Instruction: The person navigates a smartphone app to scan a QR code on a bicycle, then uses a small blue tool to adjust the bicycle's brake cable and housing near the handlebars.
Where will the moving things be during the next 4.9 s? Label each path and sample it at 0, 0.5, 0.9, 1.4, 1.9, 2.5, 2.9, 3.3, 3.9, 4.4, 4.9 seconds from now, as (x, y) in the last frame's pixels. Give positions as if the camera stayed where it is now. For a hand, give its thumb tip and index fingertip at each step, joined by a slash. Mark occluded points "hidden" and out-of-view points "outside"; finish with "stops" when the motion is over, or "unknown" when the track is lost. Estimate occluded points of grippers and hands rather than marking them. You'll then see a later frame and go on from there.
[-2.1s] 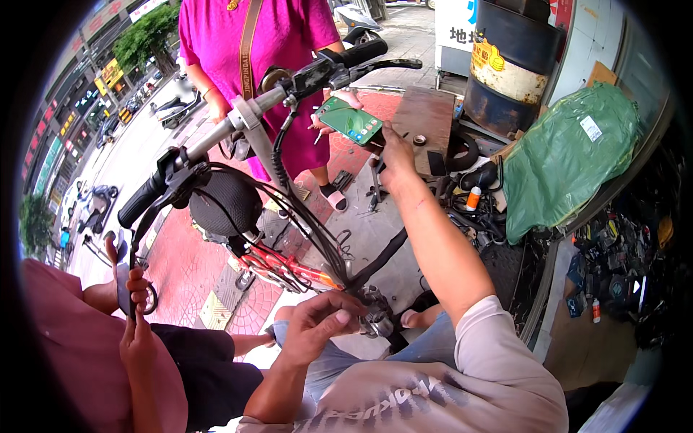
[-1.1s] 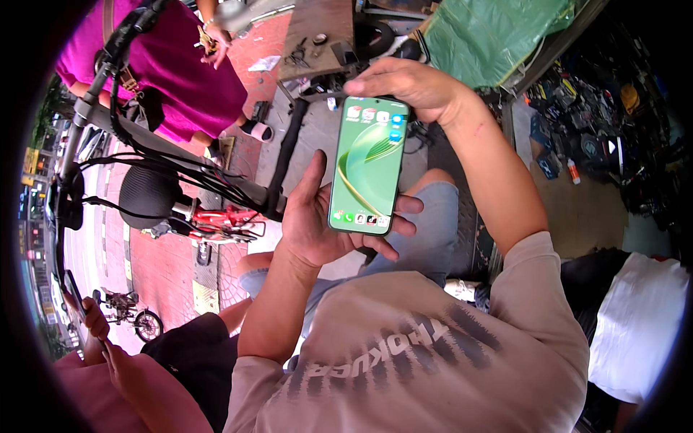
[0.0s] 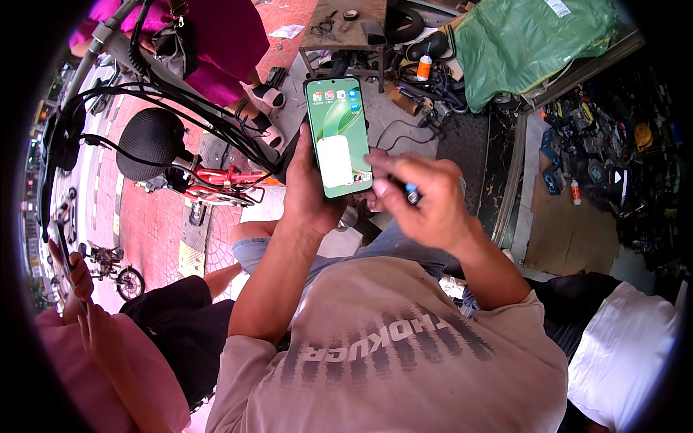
smartphone with teal edge: (339, 136) (352, 122) (376, 115) (383, 125) (377, 128) (385, 137) (387, 136) (385, 136) (381, 134) (377, 143) (377, 147)
small blue hand tool: (412, 195) (459, 115) (419, 114) (413, 100) (425, 136) (414, 119) (423, 119) (420, 119) (419, 183) (413, 203) (405, 224)
left hand: (300, 127)/(358, 127) (320, 109)/(375, 113) (349, 103)/(388, 106) (356, 109)/(398, 123) (346, 114)/(391, 119) (359, 119)/(403, 134) (359, 117)/(402, 132) (357, 118)/(400, 131) (351, 120)/(392, 118) (345, 129)/(394, 131) (343, 134)/(395, 138)
right hand: (379, 187)/(371, 160) (438, 100)/(429, 99) (400, 107)/(396, 93) (397, 93)/(393, 79) (406, 128)/(400, 113) (398, 114)/(392, 93) (403, 112)/(398, 92) (401, 113)/(396, 93) (399, 174)/(388, 155) (391, 214)/(375, 192) (389, 215)/(373, 189)

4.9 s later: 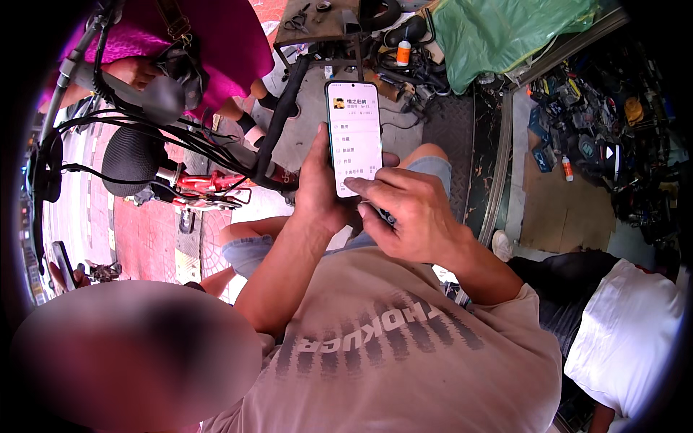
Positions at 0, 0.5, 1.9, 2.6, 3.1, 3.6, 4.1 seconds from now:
smartphone with teal edge: (354, 139) (351, 145) (335, 150) (329, 152) (332, 152) stops
small blue hand tool: (388, 216) (405, 171) (393, 177) (389, 159) (384, 195) (462, 154) (382, 180)
left hand: (319, 128)/(373, 128) (308, 131)/(360, 126) (291, 140)/(349, 135) (286, 140)/(353, 141) (290, 141)/(343, 137) (291, 136)/(355, 140) (291, 143)/(348, 141)
right hand: (371, 208)/(351, 183) (378, 164)/(370, 141) (367, 175)/(359, 161) (362, 155)/(348, 132) (359, 189)/(345, 176) (450, 123)/(438, 114) (361, 170)/(352, 145)

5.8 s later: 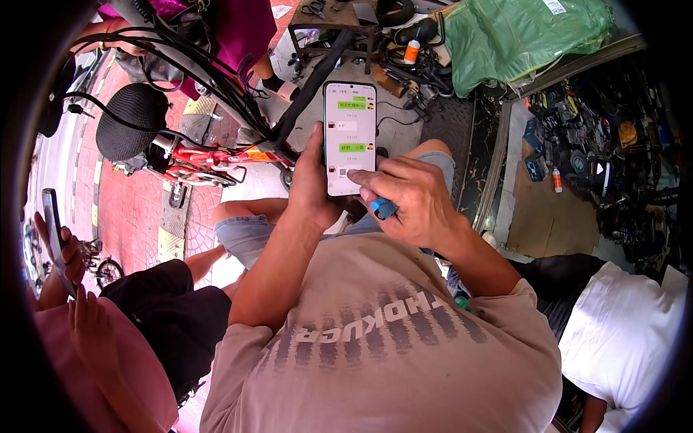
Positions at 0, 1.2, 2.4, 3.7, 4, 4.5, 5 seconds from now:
smartphone with teal edge: (351, 139) (324, 124) (275, 159) (291, 192) (305, 178) (301, 184) (254, 140)
small blue hand tool: (382, 208) (414, 123) (177, 249) (117, 260) (147, 213) (85, 275) (295, 147)
left hand: (314, 125)/(362, 127) (289, 118)/(350, 124) (234, 148)/(291, 144) (257, 152)/(297, 146) (268, 143)/(315, 141) (261, 148)/(320, 143) (212, 148)/(264, 114)
right hand: (380, 199)/(356, 175) (367, 107)/(364, 92) (168, 252)/(134, 218) (124, 278)/(55, 228) (136, 246)/(82, 176) (89, 289)/(56, 251) (243, 142)/(223, 110)

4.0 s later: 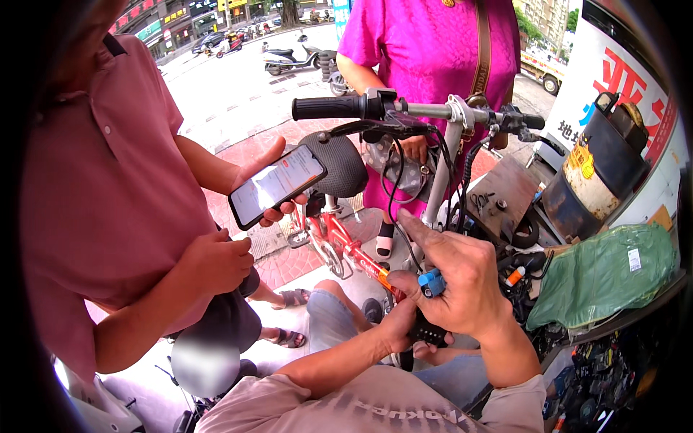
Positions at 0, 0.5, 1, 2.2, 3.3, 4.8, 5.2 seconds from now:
smartphone with teal edge: (431, 323) (430, 324) (435, 283) (443, 286) (446, 287) (457, 292) (457, 297)
small blue hand tool: (431, 284) (342, 249) (481, 310) (449, 329) (453, 326) (477, 352) (482, 350)
left hand: (430, 288)/(452, 307) (429, 288)/(455, 310) (409, 264)/(451, 275) (418, 267)/(450, 277) (424, 266)/(454, 278) (436, 269)/(469, 289) (438, 273)/(468, 293)
right hand: (389, 282)/(403, 217) (333, 258)/(334, 207) (461, 290)/(466, 269) (445, 322)/(445, 293) (451, 323)/(449, 293) (466, 334)/(469, 322) (473, 332)/(475, 323)

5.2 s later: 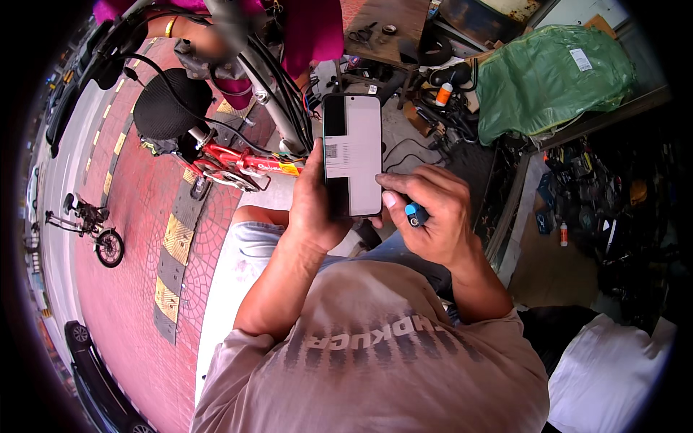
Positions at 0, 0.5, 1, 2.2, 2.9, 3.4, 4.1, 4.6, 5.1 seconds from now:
small blue hand tool: (416, 214) (413, 215) (409, 211) (407, 210) (406, 211) (406, 213) (407, 215) (405, 215) (396, 245)
left hand: (308, 140)/(364, 143) (311, 151)/(363, 153) (311, 152)/(360, 153) (312, 154)/(363, 155) (312, 156)/(364, 154) (312, 156)/(366, 155) (314, 156)/(367, 155) (314, 154)/(365, 155) (316, 149)/(373, 154)
right hand: (389, 195)/(385, 183) (385, 198)/(383, 187) (381, 196)/(381, 185) (380, 195)/(379, 183) (380, 196)/(378, 181) (379, 199)/(379, 186) (380, 200)/(380, 188) (379, 202)/(378, 190) (378, 233)/(366, 213)

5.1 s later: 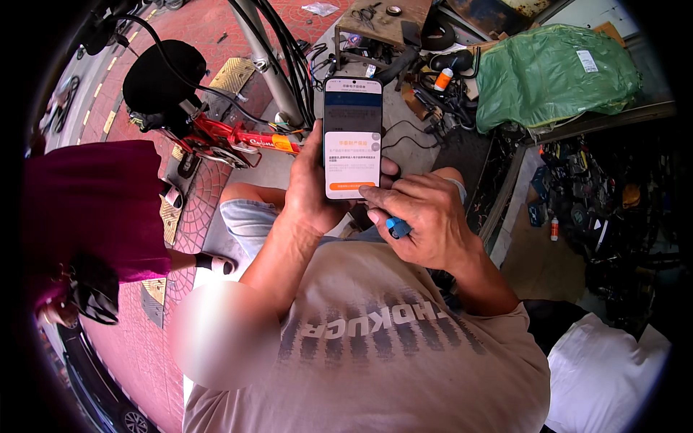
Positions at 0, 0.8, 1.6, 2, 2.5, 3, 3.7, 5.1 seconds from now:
smartphone with teal edge: (352, 139) (354, 142) (356, 143) (360, 144) (362, 144) (359, 144) (358, 144) (367, 149)
small blue hand tool: (397, 227) (402, 226) (410, 197) (421, 178) (407, 186) (399, 223) (406, 220) (426, 201)
left hand: (315, 122)/(376, 131) (317, 123)/(377, 129) (317, 126)/(370, 124) (319, 125)/(379, 131) (321, 125)/(378, 129) (323, 126)/(371, 124) (318, 124)/(373, 131) (333, 126)/(386, 150)
right hand: (378, 214)/(367, 192) (379, 214)/(376, 192) (391, 189)/(381, 170) (401, 171)/(384, 137) (400, 173)/(374, 151) (387, 210)/(369, 191) (391, 210)/(376, 192) (401, 192)/(391, 170)

